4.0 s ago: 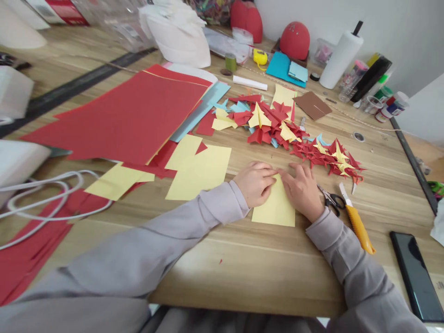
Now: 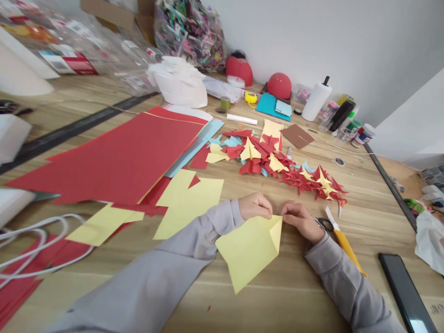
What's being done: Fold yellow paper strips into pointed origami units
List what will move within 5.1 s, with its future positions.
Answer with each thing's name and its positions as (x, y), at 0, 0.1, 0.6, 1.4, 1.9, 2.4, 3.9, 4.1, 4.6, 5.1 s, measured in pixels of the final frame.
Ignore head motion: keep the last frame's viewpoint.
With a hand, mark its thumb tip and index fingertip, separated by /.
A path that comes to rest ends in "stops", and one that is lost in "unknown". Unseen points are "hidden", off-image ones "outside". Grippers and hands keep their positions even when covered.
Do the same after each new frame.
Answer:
yellow paper with a pointed folded tip: (253, 246) (252, 245) (259, 242) (266, 238) (276, 261) (277, 250) (281, 244) (280, 241) (273, 248) (280, 232)
left hand: (271, 219)/(265, 221) (272, 218)/(267, 221) (282, 218)/(270, 219) (281, 204)/(277, 206) (273, 219)/(273, 224) (272, 212)/(270, 216) (281, 207)/(276, 212) (279, 208)/(273, 213) (279, 213)/(270, 219) (269, 210)/(265, 217)
right hand: (280, 216)/(281, 223) (281, 214)/(279, 219) (278, 212)/(281, 217) (280, 207)/(280, 211) (273, 220)/(277, 224) (282, 219)/(289, 225) (280, 207)/(281, 215) (281, 205)/(281, 213) (278, 209)/(280, 215) (293, 197)/(295, 203)

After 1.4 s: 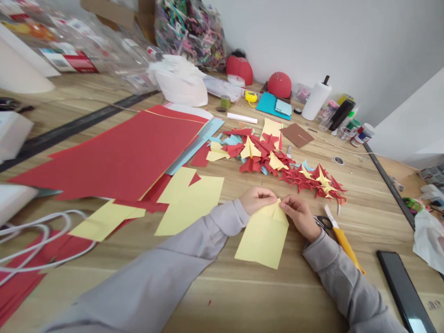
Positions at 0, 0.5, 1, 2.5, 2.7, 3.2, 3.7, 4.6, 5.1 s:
yellow paper with a pointed folded tip: (266, 235) (276, 258) (277, 247) (280, 241) (279, 238) (272, 245) (279, 229) (275, 224) (274, 223)
left hand: (281, 202)/(277, 204) (272, 216)/(272, 221) (271, 209)/(270, 214) (281, 204)/(276, 210) (278, 205)/(273, 211) (278, 210)/(269, 216) (268, 207)/(264, 214) (281, 200)/(275, 201) (279, 192)/(273, 201)
right hand: (280, 204)/(280, 209) (273, 217)/(277, 222) (281, 217)/(288, 223) (279, 205)/(280, 213) (280, 203)/(280, 210) (278, 206)/(279, 213) (293, 195)/(294, 201) (282, 202)/(284, 207) (282, 201)/(282, 206)

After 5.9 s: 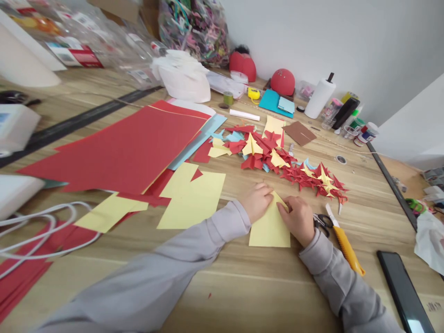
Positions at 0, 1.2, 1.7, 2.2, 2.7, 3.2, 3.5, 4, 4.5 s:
right hand: (280, 203)/(283, 206) (274, 215)/(272, 202) (288, 209)/(278, 202) (278, 216)/(272, 206) (278, 219)/(271, 210) (284, 217)/(270, 213) stops

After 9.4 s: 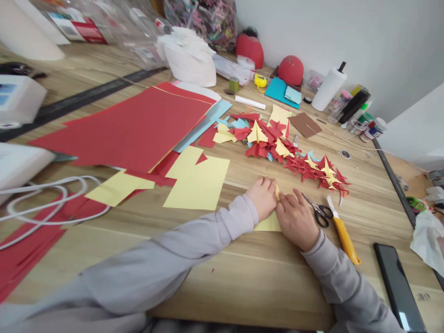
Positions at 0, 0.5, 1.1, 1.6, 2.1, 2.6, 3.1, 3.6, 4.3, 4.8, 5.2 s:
yellow paper with a pointed folded tip: (272, 216) (273, 212) (274, 214) (273, 214) (275, 213) (273, 213) (271, 213) (271, 213) (274, 210) (273, 207) (271, 204)
left hand: (275, 198)/(275, 190) (273, 196)/(274, 189) (275, 194)/(274, 190) (275, 193)/(274, 188) (275, 193)/(275, 188) (276, 195)/(275, 189) (276, 196)/(276, 182) (277, 194)/(277, 180) (276, 192)/(278, 181) (268, 183)/(274, 175) (274, 186)/(274, 165)
right hand: (279, 209)/(277, 209) (289, 239)/(285, 240) (279, 202)/(276, 190) (278, 197)/(275, 189) (278, 188)/(274, 180) (279, 198)/(275, 189) (277, 199)/(276, 188) (279, 201)/(276, 193) (292, 231)/(286, 227) (295, 214)/(295, 219) (280, 198)/(284, 202)

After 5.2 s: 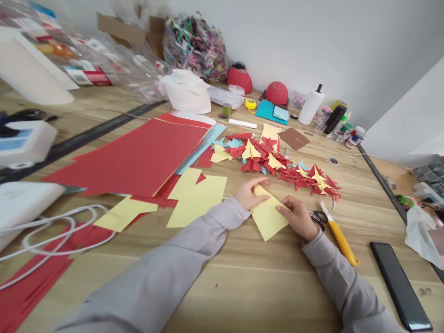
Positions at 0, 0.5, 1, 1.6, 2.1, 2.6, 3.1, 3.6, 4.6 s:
yellow paper with a pointed folded tip: (268, 214) (271, 220) (282, 237) (283, 235) (286, 233) (285, 233) (283, 234) (278, 233) (266, 212)
left hand: (270, 196)/(268, 176) (274, 197)/(272, 177) (272, 214)/(272, 217) (268, 212)/(265, 216) (265, 207)/(261, 211) (268, 208)/(264, 214) (275, 210)/(268, 217) (272, 208)/(267, 213) (257, 187)/(256, 190)
right hand: (276, 206)/(281, 210) (276, 205)/(277, 212) (274, 216)/(276, 221) (276, 217)/(279, 221) (279, 217)/(283, 221) (278, 215)/(282, 220) (277, 214)/(279, 218) (279, 214)/(281, 220) (290, 205)/(292, 210)

